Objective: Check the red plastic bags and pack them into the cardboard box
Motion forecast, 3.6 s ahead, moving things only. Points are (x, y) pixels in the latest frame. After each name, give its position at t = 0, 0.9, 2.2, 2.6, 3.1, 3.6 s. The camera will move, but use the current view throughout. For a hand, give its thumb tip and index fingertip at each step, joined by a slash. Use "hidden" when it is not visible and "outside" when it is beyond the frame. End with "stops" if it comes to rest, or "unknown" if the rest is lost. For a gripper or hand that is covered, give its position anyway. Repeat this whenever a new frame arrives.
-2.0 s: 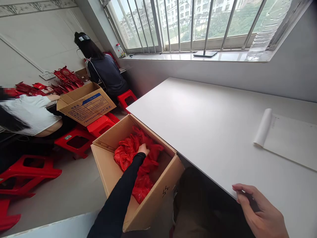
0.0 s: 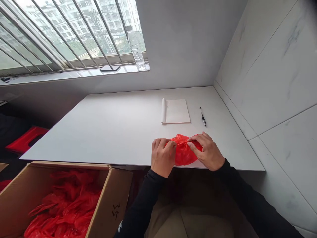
red plastic bag with small packets: (183, 149) (183, 148) (178, 150) (171, 155) (168, 157) (169, 154)
left hand: (173, 146)/(177, 146) (166, 144)/(169, 139) (169, 158)/(163, 156) (148, 159)/(150, 161) (141, 155)/(146, 159) (146, 156)/(151, 166)
right hand: (191, 142)/(190, 142) (203, 137)/(207, 139) (173, 161)/(170, 159) (170, 156)/(168, 153) (170, 153)/(172, 153) (171, 151)/(174, 149)

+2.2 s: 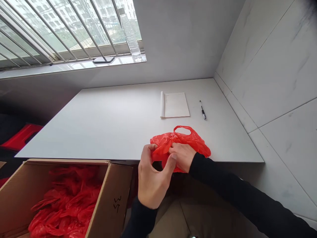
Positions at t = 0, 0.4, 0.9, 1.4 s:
red plastic bag with small packets: (177, 145) (170, 150) (167, 152) (168, 150)
left hand: (168, 154)/(161, 151) (145, 155)/(149, 157) (138, 152)/(144, 155) (143, 152)/(149, 163)
right hand: (172, 156)/(169, 154) (169, 151)/(167, 149) (169, 148)/(172, 148) (170, 147)/(173, 145)

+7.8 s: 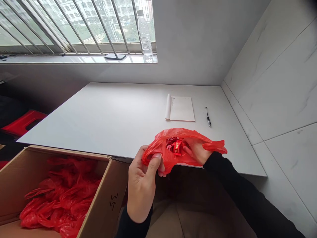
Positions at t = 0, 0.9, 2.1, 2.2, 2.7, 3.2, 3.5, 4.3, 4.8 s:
red plastic bag with small packets: (177, 148) (185, 143) (179, 195) (183, 197) (177, 203) (163, 204) (160, 195) (154, 193) (156, 200)
left hand: (159, 153)/(159, 153) (150, 146)/(160, 131) (189, 203)/(168, 176) (189, 199)/(171, 172) (189, 196)/(183, 177) (158, 184)/(173, 186) (168, 203)/(171, 203) (152, 198)/(155, 181) (138, 207)/(146, 223)
right hand: (181, 143)/(179, 141) (213, 136)/(213, 121) (188, 204)/(174, 179) (184, 192)/(174, 183) (183, 199)/(167, 182) (182, 195)/(177, 191) (168, 190)/(157, 180) (165, 182)/(167, 186) (171, 171)/(171, 174)

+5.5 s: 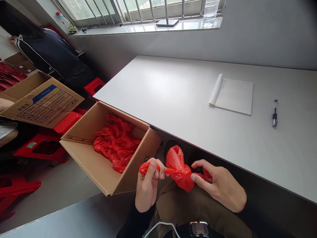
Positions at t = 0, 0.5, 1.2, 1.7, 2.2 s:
left hand: (154, 160)/(157, 179) (151, 161)/(158, 162) (173, 157)/(180, 154) (173, 162)/(176, 157) (169, 162)/(170, 154)
right hand: (194, 172)/(196, 171) (192, 170)/(195, 183) (188, 164)/(189, 146) (183, 174)/(179, 157) (181, 162)/(181, 150)

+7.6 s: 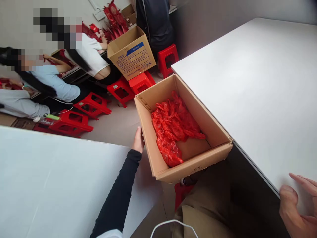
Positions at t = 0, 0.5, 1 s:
left hand: (139, 127)/(146, 129) (168, 126)/(167, 124) (177, 137)/(175, 132)

